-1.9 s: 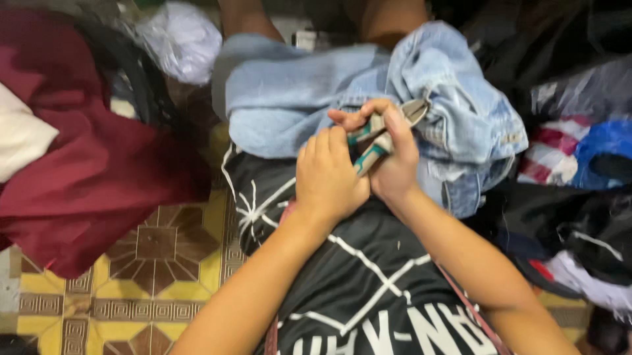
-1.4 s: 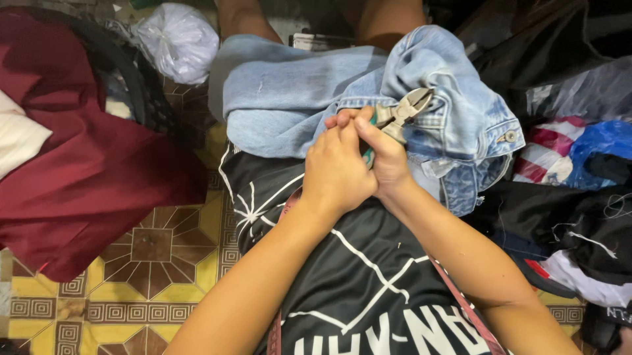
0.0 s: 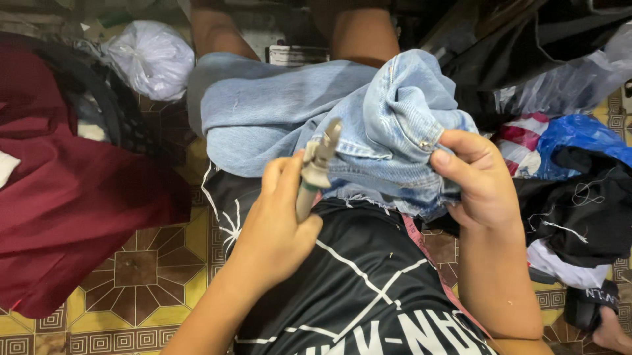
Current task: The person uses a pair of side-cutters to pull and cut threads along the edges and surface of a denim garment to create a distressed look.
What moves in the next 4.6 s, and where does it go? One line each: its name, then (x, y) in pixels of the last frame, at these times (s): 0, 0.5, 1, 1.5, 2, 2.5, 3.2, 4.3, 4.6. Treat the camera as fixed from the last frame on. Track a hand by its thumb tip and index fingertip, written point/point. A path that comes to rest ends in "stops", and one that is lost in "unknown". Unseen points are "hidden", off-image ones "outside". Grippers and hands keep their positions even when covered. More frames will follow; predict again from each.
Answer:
side-cutters with green and grey handles: (314, 173) (339, 179) (354, 173) (358, 174) (349, 176) (349, 208) (349, 201) (327, 182) (346, 181)
left hand: (310, 218)/(307, 155) (317, 184)/(305, 140) (313, 154)/(326, 120) (314, 136)/(334, 110) (297, 143)/(307, 148) (315, 246)/(337, 217) (315, 203)/(317, 170) (285, 172)/(301, 142) (293, 168)/(324, 138)
right hand: (435, 157)/(428, 139) (442, 179)/(426, 156) (439, 185)/(427, 164) (437, 191)/(431, 179) (435, 189)/(424, 185) (424, 173)/(410, 177) (415, 191)/(417, 181) (424, 189)/(426, 177) (424, 190)/(427, 178)

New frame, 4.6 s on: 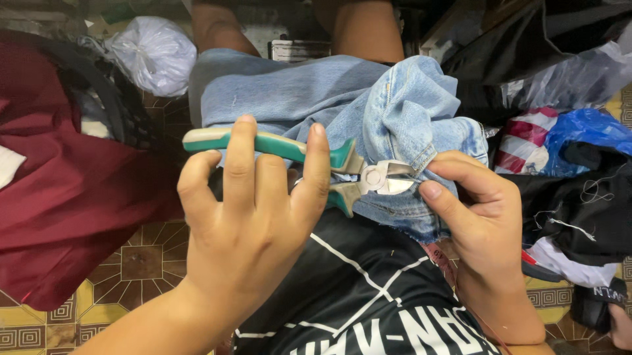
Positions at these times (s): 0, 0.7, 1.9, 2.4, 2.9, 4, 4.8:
side-cutters with green and grey handles: (341, 176) (343, 171) (349, 172) (342, 184) (313, 185) (226, 171) (391, 178)
light blue denim jeans: (357, 118) (357, 118) (356, 118) (343, 117) (348, 118) (352, 122) (352, 107)
left hand: (287, 163)/(319, 132) (278, 158)/(319, 124) (304, 148)/(310, 153) (329, 212)/(335, 183) (318, 222)/(334, 199) (264, 191)/(263, 171) (380, 192)/(394, 156)
right hand: (424, 186)/(427, 173) (421, 186)/(425, 171) (412, 177)/(415, 177) (401, 149)/(394, 146) (411, 150)/(410, 144) (439, 161)/(430, 145) (441, 159)/(424, 143)

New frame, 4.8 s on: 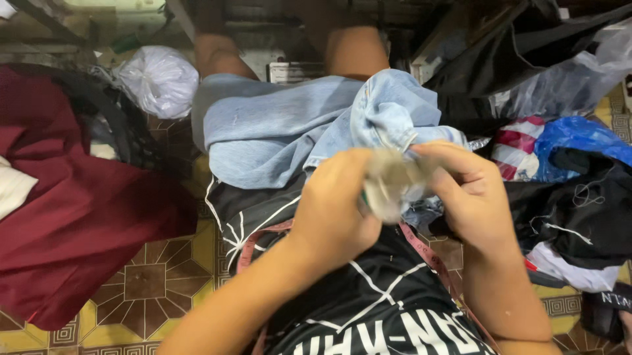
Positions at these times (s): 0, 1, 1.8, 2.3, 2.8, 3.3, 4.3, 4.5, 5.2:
side-cutters with green and grey handles: (383, 187) (337, 141) (329, 140) (250, 201) (293, 179) (308, 164) (299, 180) (297, 182) (307, 209)
light blue denim jeans: (346, 123) (368, 130) (360, 136) (342, 139) (342, 135) (345, 136) (337, 135) (335, 138) (336, 142)
left hand: (374, 201)/(385, 167) (362, 182)/(353, 161) (357, 177)/(347, 164) (284, 197)/(287, 186) (257, 143)/(270, 126) (273, 129)/(274, 117) (255, 168)/(261, 161) (268, 175)/(264, 185) (301, 231)/(300, 214)
right hand: (430, 168)/(414, 154) (400, 192)/(372, 155) (393, 195)/(375, 153) (370, 178)/(358, 147) (372, 182)/(359, 152) (379, 173)/(358, 153) (368, 180)/(362, 154) (358, 195)/(370, 145) (358, 198)/(374, 157)

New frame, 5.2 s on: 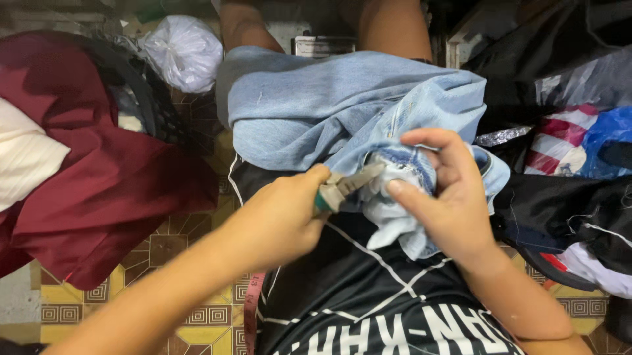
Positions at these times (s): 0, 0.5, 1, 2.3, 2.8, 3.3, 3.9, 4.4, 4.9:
side-cutters with green and grey handles: (331, 193) (333, 188) (331, 166) (335, 196) (334, 214) (326, 182) (331, 177) (330, 181) (350, 211)
left hand: (323, 216)/(323, 198) (329, 216)/(327, 192) (304, 138)/(300, 136) (313, 220)/(324, 203) (333, 234)/(349, 221) (285, 167)/(299, 165) (292, 164)/(304, 162) (290, 163)/(302, 165) (349, 235)/(352, 213)
right hand: (388, 185)/(408, 142) (388, 168)/(406, 129) (398, 167)/(397, 128) (393, 176)/(403, 143) (392, 186)/(398, 154) (390, 185)/(396, 162) (402, 165)/(395, 152) (396, 169)/(389, 172) (411, 184)/(405, 155)

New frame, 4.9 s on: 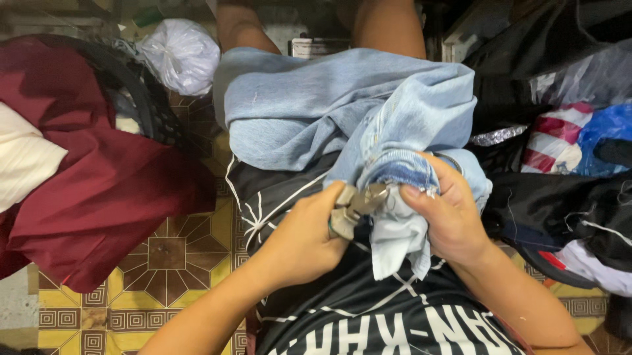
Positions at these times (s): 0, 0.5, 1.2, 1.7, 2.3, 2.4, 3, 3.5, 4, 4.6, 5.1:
side-cutters with green and grey handles: (346, 212) (335, 199) (331, 208) (331, 295) (337, 245) (337, 260) (334, 238) (276, 223) (318, 219) (339, 225) (297, 226)
light blue denim jeans: (365, 123) (364, 120) (368, 136) (374, 156) (377, 151) (382, 149) (379, 144) (375, 145) (372, 138) (379, 138) (379, 138)
left hand: (345, 236)/(348, 214) (323, 225)/(323, 197) (301, 185)/(302, 195) (288, 312)/(307, 298) (299, 251)/(312, 231) (300, 270)/(313, 250) (299, 259)/(313, 230) (277, 245)/(281, 214) (318, 244)/(316, 217) (328, 250)/(338, 220) (310, 239)/(317, 213)
right hand: (405, 184)/(399, 156) (381, 188)/(392, 173) (399, 220)/(392, 217) (419, 303)/(429, 292) (394, 261)/(413, 262) (395, 279)/(409, 283) (398, 261)/(415, 261) (406, 247)/(401, 245) (472, 216)/(469, 167) (396, 221)/(402, 212) (510, 48)/(519, 45)

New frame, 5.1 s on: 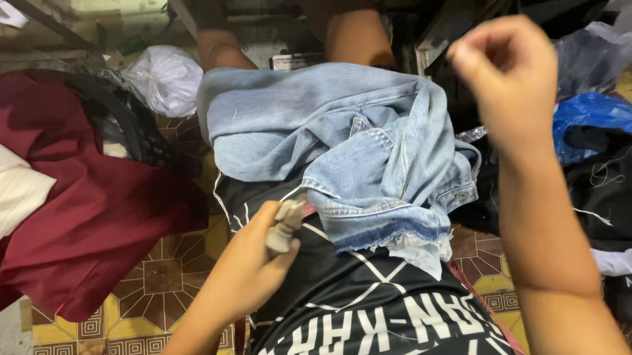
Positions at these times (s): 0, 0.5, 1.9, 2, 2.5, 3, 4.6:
side-cutters with green and grey handles: (281, 233) (256, 230) (378, 312) (375, 311) (389, 297) (383, 297) (296, 177)
light blue denim jeans: (355, 143) (355, 143) (370, 157) (371, 157) (371, 155) (374, 156) (353, 139)
left hand: (295, 245)/(300, 219) (277, 235)/(277, 227) (375, 277)/(376, 272) (373, 283)/(373, 270) (381, 260)/(379, 262) (378, 269)/(372, 271) (330, 192)/(310, 179)

